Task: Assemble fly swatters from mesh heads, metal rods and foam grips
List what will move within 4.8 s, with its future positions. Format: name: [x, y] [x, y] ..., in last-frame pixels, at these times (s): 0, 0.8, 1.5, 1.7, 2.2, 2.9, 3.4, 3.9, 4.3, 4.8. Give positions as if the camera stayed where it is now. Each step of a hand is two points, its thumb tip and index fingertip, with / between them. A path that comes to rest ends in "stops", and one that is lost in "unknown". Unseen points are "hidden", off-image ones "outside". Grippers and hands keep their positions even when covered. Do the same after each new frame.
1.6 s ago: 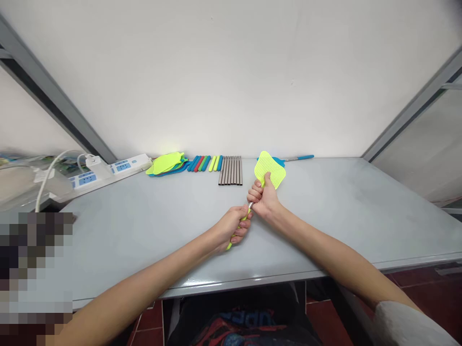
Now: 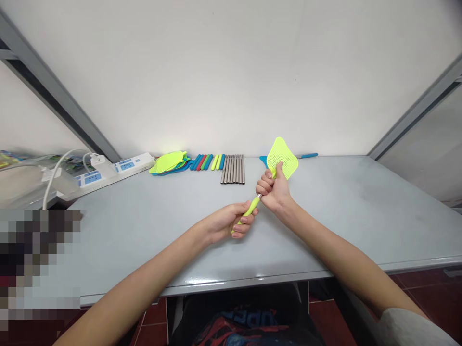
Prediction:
neon yellow-green fly swatter: [266, 185] [279, 182] [267, 192] [266, 192] [267, 187] [251, 194] [243, 200] [232, 191] [206, 183] [202, 195]
left hand: [253, 204]/[256, 216] [244, 198]/[240, 212] [248, 211]/[245, 219] [248, 212]/[246, 222] [253, 206]/[250, 219] [251, 204]/[254, 213] [242, 190]/[252, 209] [238, 185]/[238, 188] [208, 166]/[211, 174] [203, 177]/[196, 192]
right hand: [287, 161]/[273, 178] [301, 167]/[287, 174] [284, 177]/[271, 187] [282, 176]/[269, 186] [284, 167]/[271, 180] [255, 169]/[244, 181] [244, 176]/[229, 193] [242, 179]/[234, 195] [230, 197]/[220, 209] [224, 206]/[222, 215]

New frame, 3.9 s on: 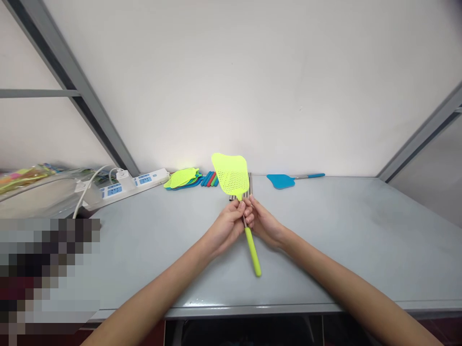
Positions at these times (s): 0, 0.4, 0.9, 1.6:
neon yellow-green fly swatter: [243, 209] [219, 200] [214, 211] [216, 215]
left hand: [248, 203]/[249, 206] [222, 185]/[223, 192] [215, 194]/[208, 208] [219, 202]/[214, 215]
right hand: [251, 197]/[244, 212] [240, 214]/[230, 226] [234, 223]/[231, 232] [233, 226]/[236, 236]

